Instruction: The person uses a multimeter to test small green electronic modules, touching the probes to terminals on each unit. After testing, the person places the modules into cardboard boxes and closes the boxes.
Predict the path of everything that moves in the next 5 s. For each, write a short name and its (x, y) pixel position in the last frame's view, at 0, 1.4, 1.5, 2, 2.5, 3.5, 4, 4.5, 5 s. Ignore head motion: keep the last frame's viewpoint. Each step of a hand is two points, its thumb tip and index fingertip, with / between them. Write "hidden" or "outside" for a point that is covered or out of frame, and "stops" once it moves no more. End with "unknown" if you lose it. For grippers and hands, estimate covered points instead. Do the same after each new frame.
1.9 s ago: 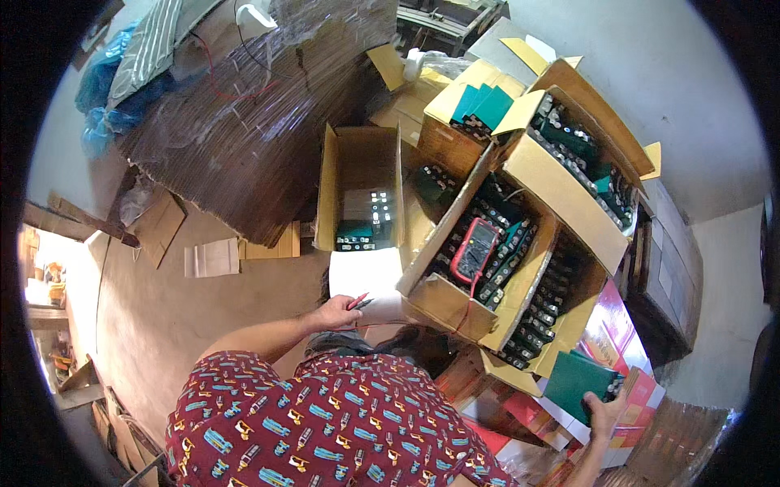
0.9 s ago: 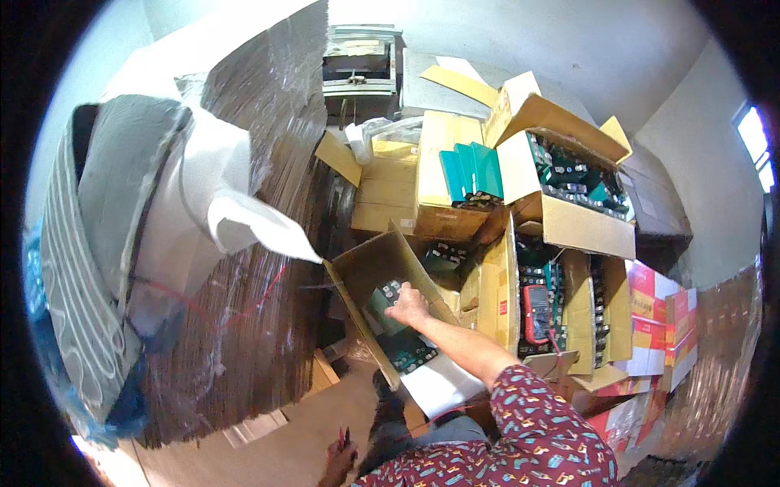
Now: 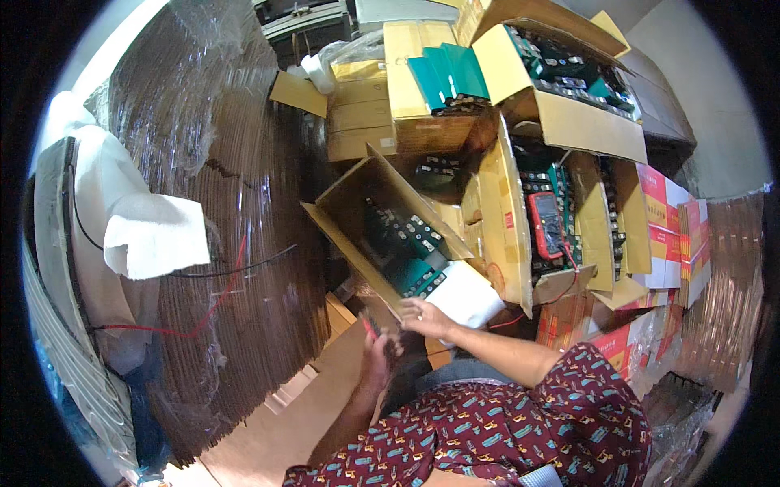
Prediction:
red and black multimeter probes: (369, 328) (487, 319) (492, 298) (437, 224) (442, 229) (442, 235) (438, 201) (433, 133) (411, 85)
open cardboard box with white sheet: (390, 234) (391, 231) (410, 225) (386, 237) (387, 236) (374, 239) (366, 216) (350, 145) (354, 97)
left hand: (385, 335)/(388, 331) (378, 299)/(370, 302) (373, 286)/(366, 288) (373, 275)/(370, 282) (371, 284)/(368, 294) (355, 287)/(350, 295) (329, 253)/(326, 260) (301, 171)/(292, 183) (306, 139)/(303, 136)
right hand: (403, 321)/(399, 299) (484, 322)/(487, 322) (471, 304)/(476, 301) (434, 232)/(448, 225) (436, 235)/(443, 233) (438, 241)/(445, 244) (432, 215)/(440, 218) (426, 151)/(432, 152) (405, 94)/(410, 97)

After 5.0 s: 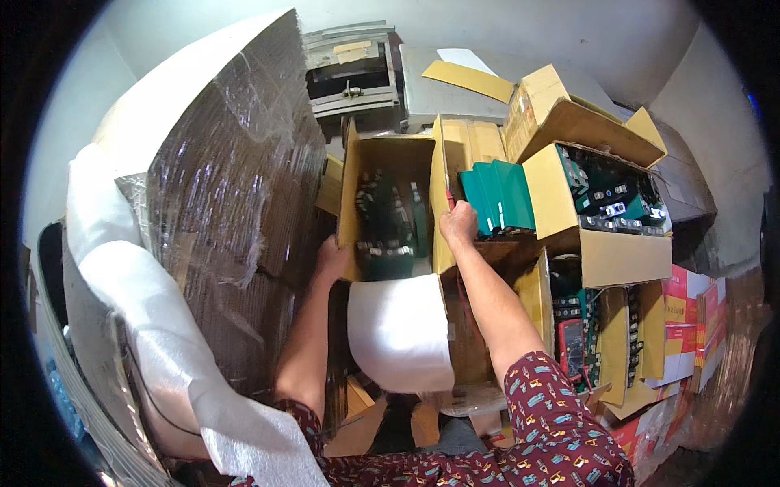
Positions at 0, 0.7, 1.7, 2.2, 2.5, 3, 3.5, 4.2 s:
red and black multimeter probes: (451, 201) (453, 270) (496, 396) (512, 406) (510, 411) (507, 396) (509, 383) (516, 385)
pair of green battery modules: hidden hidden (467, 272) (473, 282) (471, 304) (479, 393) (442, 262) (401, 247)
left hand: (342, 244)/(339, 238) (338, 275)/(352, 286) (477, 290)/(475, 276) (479, 277)/(476, 274) (470, 311)/(462, 303) (453, 404)/(438, 376) (392, 270)/(382, 240) (382, 257)/(389, 224)
right hand: (445, 210)/(449, 213) (445, 266)/(451, 277) (483, 397)/(484, 400) (498, 407)/(498, 410) (496, 411)/(495, 415) (493, 399)/(491, 400) (494, 387)/(492, 387) (502, 387)/(500, 387)

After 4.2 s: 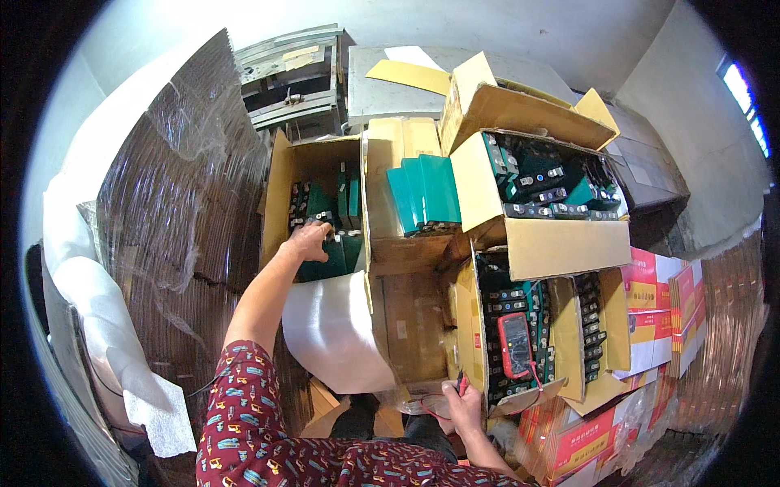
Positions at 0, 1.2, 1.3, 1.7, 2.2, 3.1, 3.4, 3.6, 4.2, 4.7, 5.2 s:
red and black multimeter probes: (462, 385) (391, 207) hidden hidden hidden hidden hidden hidden hidden hidden (379, 206)
pair of green battery modules: (327, 250) (337, 261) (329, 259) (334, 264) stops
left hand: (323, 260)/(330, 228) (354, 260)/(337, 258) (341, 248)/(327, 252) (318, 206)/(308, 200) (331, 201)/(312, 186) (318, 231)/(330, 205) (337, 239)/(330, 216) (341, 237)/(337, 215) (366, 192)/(350, 183) (359, 192)/(336, 185) (362, 191)/(333, 184)
right hand: (446, 387)/(446, 387) (388, 209)/(393, 212) (385, 200)/(386, 204) (381, 204)/(382, 204) (383, 209)/(382, 200) (387, 211)/(387, 201) (387, 208)/(385, 198) (389, 207)/(388, 197) (389, 213)/(388, 202) (380, 215)/(379, 204) (376, 207)/(383, 199)

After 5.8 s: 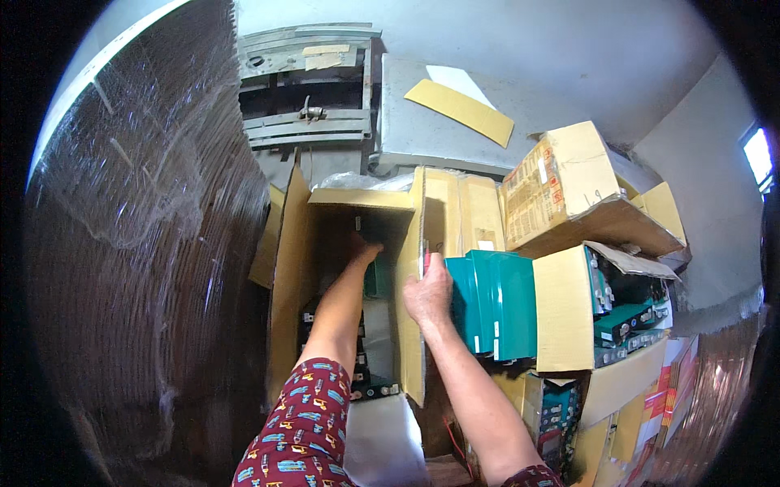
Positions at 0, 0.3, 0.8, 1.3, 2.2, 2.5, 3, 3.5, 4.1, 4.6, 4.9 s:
red and black multimeter probes: (428, 259) (431, 257) (447, 257) (430, 250) (434, 254) (438, 255) (433, 256) (426, 252) (418, 252) (420, 251) hidden
open cardboard box with white sheet: (353, 292) (358, 292) (363, 295) (354, 295) (356, 299) (361, 298) (366, 297) (350, 296) (349, 290) (344, 290) (386, 274)
green battery module: (364, 261) (368, 260) (374, 273) (375, 293) (352, 294) (355, 300) stops
green battery module: (392, 279) (392, 279) (392, 279) (392, 249) (384, 247) (393, 238) (374, 242) (345, 276) (332, 273) stops
green battery module: (516, 306) (516, 306) (516, 306) (516, 306) (516, 306) (516, 306) (516, 306) (516, 306) (516, 306) (518, 289) (580, 279)
left hand: (391, 249)/(358, 230) (386, 244)/(359, 222) (370, 265)/(357, 222) (396, 253)/(393, 224) (353, 290)/(357, 280) (388, 253)/(380, 239) (375, 240)/(368, 213) (340, 285)/(337, 264) (499, 349)/(522, 294) (503, 330)/(527, 312) (519, 278)/(529, 268)
right hand: (418, 275)/(428, 267) (420, 272)/(427, 264) (432, 270)/(440, 265) (423, 268)/(427, 257) (423, 269)/(429, 262) (427, 270)/(433, 263) (423, 272)/(429, 262) (416, 265)/(422, 256) (413, 267)/(417, 259) (415, 265)/(420, 258) (414, 244)/(420, 234)

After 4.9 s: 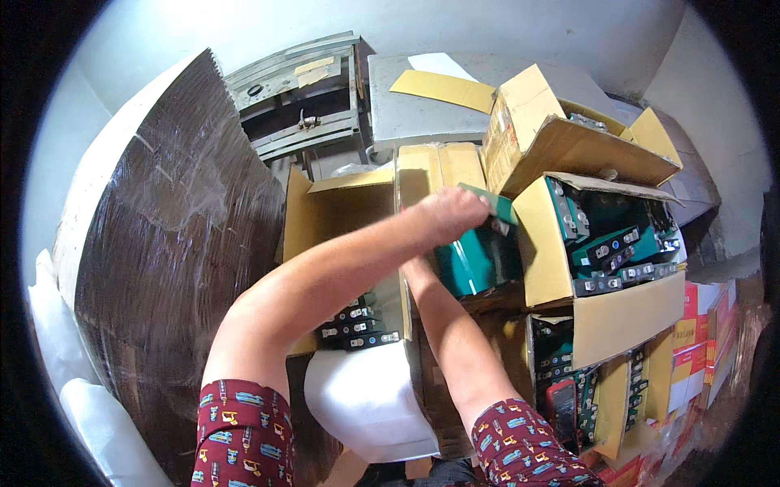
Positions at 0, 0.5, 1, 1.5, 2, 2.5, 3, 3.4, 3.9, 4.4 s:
red and black multimeter probes: hidden hidden hidden (359, 229) (363, 231) (352, 232) (360, 229) (354, 231) (339, 231) hidden
open cardboard box with white sheet: (347, 262) (318, 279) (309, 284) (315, 282) (319, 281) (303, 278) (310, 274) (304, 278) (303, 278) (300, 285)
green battery module: (490, 207) (426, 202) (321, 190) (304, 254) (313, 254) (313, 254) (313, 254) (313, 254) hidden hidden
green battery modules: (478, 258) (478, 258) (478, 258) (478, 258) (478, 258) (429, 244) (432, 225) (423, 228) (413, 216) (403, 210)
left hand: (432, 224)/(439, 213) (401, 217)/(402, 197) (313, 209)/(315, 185) (301, 258)/(305, 242) (307, 234)/(307, 229) (439, 301)/(472, 267) (413, 290)/(450, 254) (412, 279)/(445, 235) (390, 247)/(410, 217) (404, 202)/(412, 195)
right hand: (356, 229)/(363, 220) (372, 217)/(358, 208) (358, 242)/(359, 231) (358, 244)/(363, 234) (354, 245)/(359, 238) (354, 243)/(357, 237) (354, 246)/(360, 237) (349, 250)/(357, 237) (331, 236)/(333, 225) (349, 228)/(362, 208)

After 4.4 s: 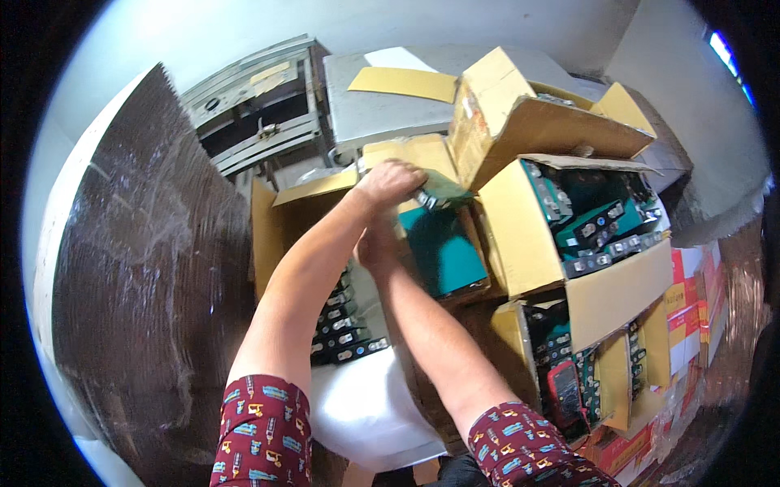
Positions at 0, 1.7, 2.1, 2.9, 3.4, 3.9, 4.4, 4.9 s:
red and black multimeter probes: hidden (367, 213) (373, 212) (375, 215) (389, 213) (396, 212) (379, 213) (408, 207)
open cardboard box with white sheet: (319, 270) (320, 264) (326, 257) (322, 267) (334, 266) (339, 263) (326, 269) (339, 271)
green battery modules: (433, 191) (320, 230) (320, 230) (320, 230) hidden hidden hidden hidden
green battery module: (444, 251) (444, 251) (456, 238) (471, 208) (338, 180) (316, 214) (321, 214) (331, 209)
left hand: (435, 183)/(444, 176) (457, 291)/(492, 253) (452, 284)/(486, 272) (455, 210)/(455, 198) (319, 213)/(305, 190) (304, 238)/(300, 211) (306, 228)/(301, 212) (297, 370)/(263, 357)
right hand: (374, 210)/(388, 189) (366, 227)/(370, 219) (369, 227)/(377, 217) (363, 216)/(365, 215) (384, 224)/(387, 216) (389, 227)/(394, 220) (376, 229)/(381, 218) (399, 224)/(402, 218)

